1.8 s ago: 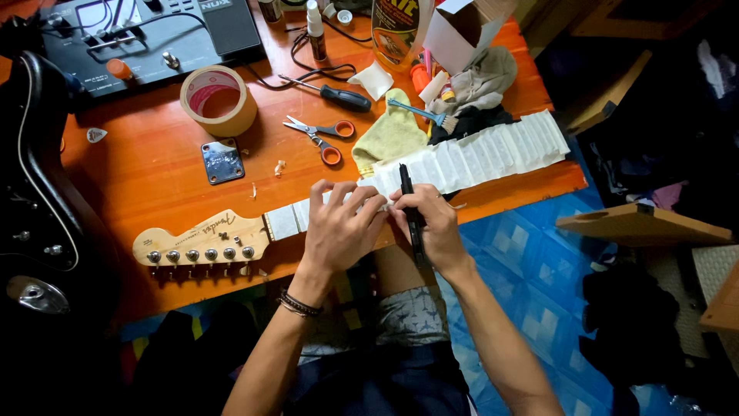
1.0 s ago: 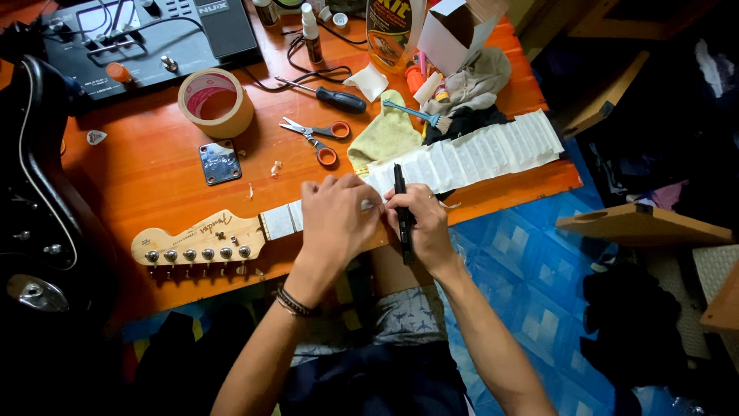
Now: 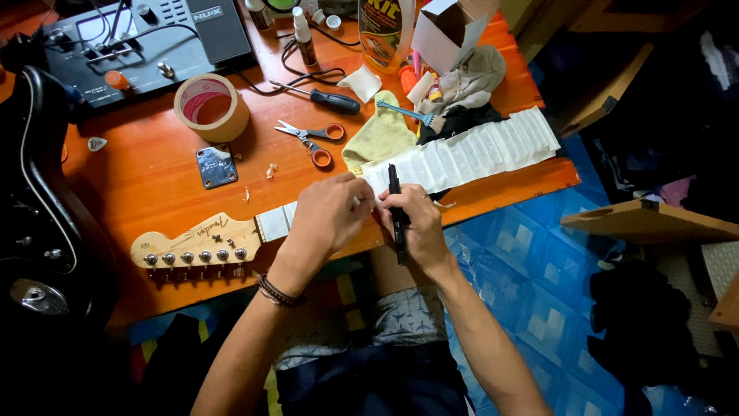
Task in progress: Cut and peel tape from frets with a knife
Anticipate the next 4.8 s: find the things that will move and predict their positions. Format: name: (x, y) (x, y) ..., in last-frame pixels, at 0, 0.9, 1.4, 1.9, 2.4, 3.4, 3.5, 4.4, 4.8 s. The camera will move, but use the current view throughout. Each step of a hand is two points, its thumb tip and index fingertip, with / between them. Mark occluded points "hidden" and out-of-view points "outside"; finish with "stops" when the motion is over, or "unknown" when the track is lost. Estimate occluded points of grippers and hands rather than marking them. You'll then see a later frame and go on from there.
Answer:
black craft knife: (397, 213) (398, 213) (397, 214) (385, 211) (379, 204) (396, 209) stops
thin strip of masking tape: (359, 202) (363, 174) (357, 165) (341, 163) (332, 166) (302, 153) (304, 153) (303, 131) (295, 129)
left hand: (366, 205)/(363, 206) (359, 174)/(360, 168) (350, 144)/(352, 147) (326, 159)/(329, 149) (316, 165)/(326, 162) (299, 154)/(315, 149) (302, 155)/(316, 143) (294, 131)/(300, 117) (284, 136)/(282, 127)
right hand: (383, 204)/(384, 209) (380, 202)/(383, 209) (380, 202)/(382, 210) (383, 205)/(370, 202) (375, 211)/(360, 194) (379, 205)/(381, 202) stops

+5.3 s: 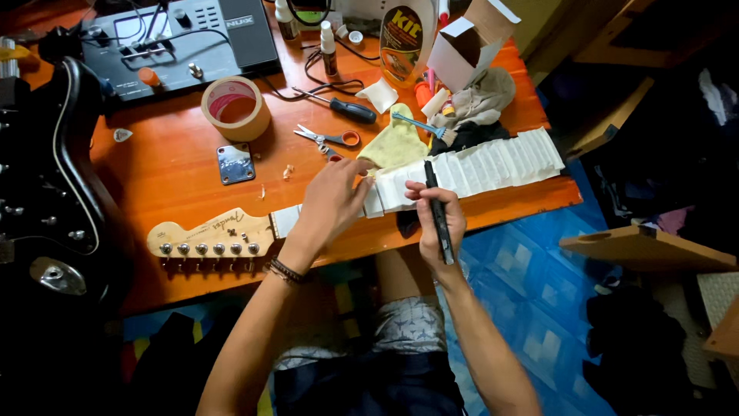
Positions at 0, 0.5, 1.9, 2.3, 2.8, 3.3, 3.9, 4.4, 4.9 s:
black craft knife: (438, 211) (445, 210) (420, 216) (420, 217) (416, 217) (410, 216) (423, 204) (455, 170) (436, 243)
left hand: (373, 181)/(374, 169) (385, 176)/(383, 163) (374, 168)/(377, 174) (372, 169)/(373, 178) (376, 176)/(372, 178) (377, 176)/(373, 179) (372, 170)/(376, 177) (336, 143)/(349, 134) (425, 235)/(437, 219)
right hand: (422, 197)/(421, 196) (424, 189)/(420, 177) (401, 189)/(407, 197) (402, 191)/(409, 198) (398, 193)/(402, 200) (393, 192)/(397, 202) (395, 187)/(400, 187) (453, 161)/(441, 157) (459, 245)/(441, 234)

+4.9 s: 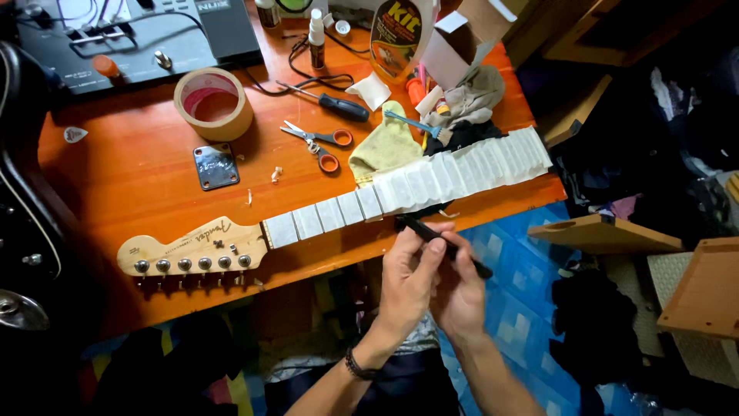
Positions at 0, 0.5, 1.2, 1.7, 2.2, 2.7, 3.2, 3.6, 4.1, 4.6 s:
black craft knife: (445, 245) (447, 263) (464, 204) (419, 167) (421, 166) (418, 166) (417, 165) (428, 161) (436, 198) (417, 208)
left hand: (440, 239)/(448, 221) (447, 262)/(460, 257) (381, 218)/(361, 187) (400, 218)/(393, 199) (398, 218)/(391, 197) (399, 221)/(389, 196) (401, 222)/(390, 193) (397, 222)/(390, 197) (375, 176)/(374, 171) (377, 174)/(379, 180)
right hand: (465, 246)/(445, 234) (455, 275)/(452, 276) (472, 213)/(465, 204) (419, 167)/(418, 167) (421, 167)/(423, 168) (419, 167)/(420, 167) (418, 165)/(417, 166) (433, 160)/(431, 159) (444, 211)/(438, 195) (426, 222)/(420, 205)

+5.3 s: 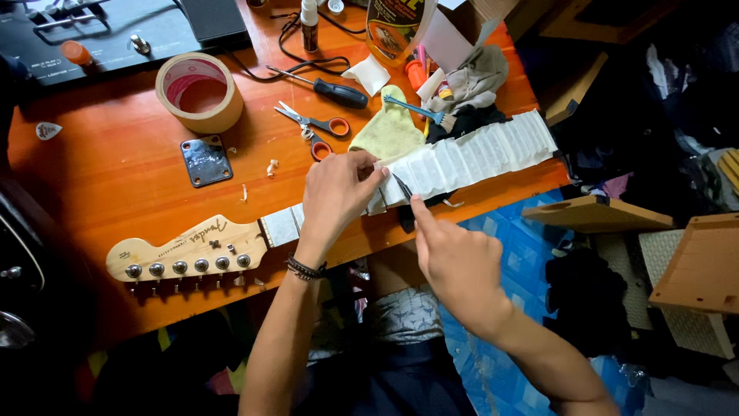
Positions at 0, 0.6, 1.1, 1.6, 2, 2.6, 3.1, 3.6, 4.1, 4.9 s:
black craft knife: (410, 196) (408, 201) (410, 211) (412, 219) (414, 224) (413, 224) (415, 225) (412, 229) (464, 191) (429, 137)
left hand: (380, 172)/(377, 172) (380, 172)/(377, 173) (380, 173)/(376, 176) (381, 168)/(375, 172) (383, 170)/(377, 173) (390, 178)/(377, 173) (394, 183)/(377, 175) (392, 184)/(376, 172) (381, 175)/(376, 173) (380, 166)/(375, 169)
right hand: (422, 228)/(414, 204) (418, 239)/(410, 212) (422, 252)/(414, 224) (420, 260)/(417, 230) (421, 264)/(420, 237) (421, 266)/(416, 230) (419, 266)/(416, 230) (417, 273)/(415, 237) (473, 205)/(463, 186) (437, 140)/(430, 137)

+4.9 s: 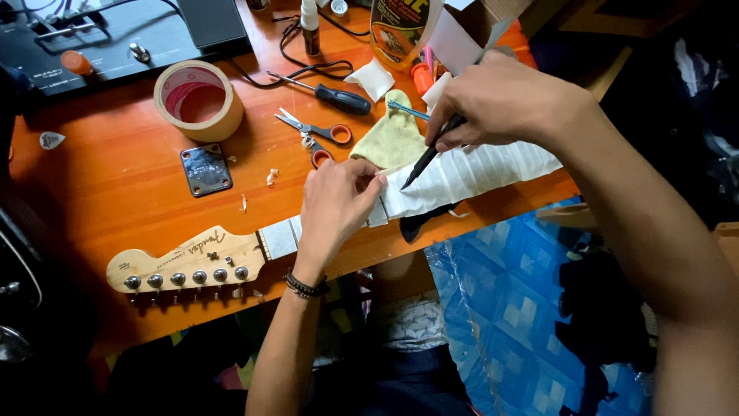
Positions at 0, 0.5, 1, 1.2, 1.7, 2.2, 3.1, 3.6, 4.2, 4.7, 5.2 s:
black craft knife: (434, 148) (427, 146) (459, 159) (450, 183) (493, 146) (409, 121) (395, 113) (388, 105) (423, 130) (480, 133) (543, 196)
left hand: (382, 177)/(378, 178) (379, 176)/(376, 180) (381, 178)/(373, 180) (380, 180)/(379, 174) (382, 185)/(374, 179) (383, 188)/(371, 190) (386, 190)/(372, 187) (384, 191)/(370, 188) (389, 193)/(369, 190) (390, 191)/(369, 190) (393, 193)/(376, 185)
right hand: (443, 151)/(436, 147) (436, 146)/(435, 136) (494, 166)/(473, 168) (474, 194)/(458, 176) (510, 121)/(504, 126) (398, 89)/(429, 111) (381, 85)/(406, 101) (376, 78)/(398, 93) (412, 101)/(435, 120) (483, 107)/(493, 118) (509, 183)/(511, 190)

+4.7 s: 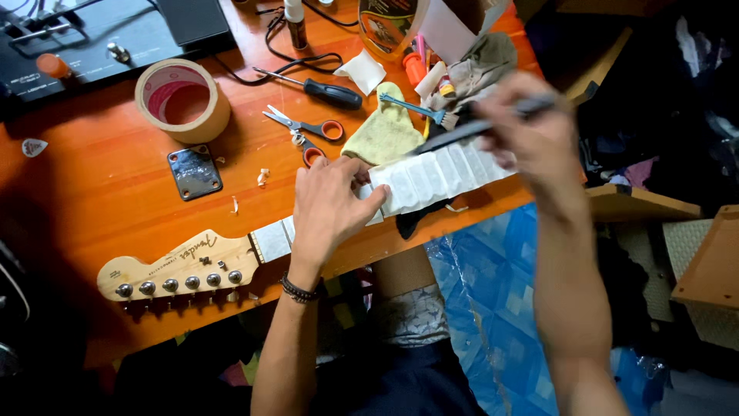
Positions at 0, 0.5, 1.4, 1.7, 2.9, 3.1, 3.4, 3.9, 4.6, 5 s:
black craft knife: (476, 126) (543, 188) (480, 203) (480, 210) (427, 232) (424, 234) (422, 236) (424, 234) (429, 241) (434, 250)
left hand: (385, 188)/(364, 188) (388, 190)/(371, 182) (395, 191)/(368, 202) (391, 192)/(368, 202) (388, 187)/(374, 196) (387, 178)/(381, 184) stops
right hand: (478, 99)/(489, 110) (508, 175)/(510, 183) (492, 206)/(487, 198) (460, 199)/(472, 197) (407, 212)/(408, 211) (405, 214)/(404, 214) (405, 216)/(403, 215) (406, 216)/(405, 213) (410, 223)/(410, 222) (416, 232)/(415, 231)

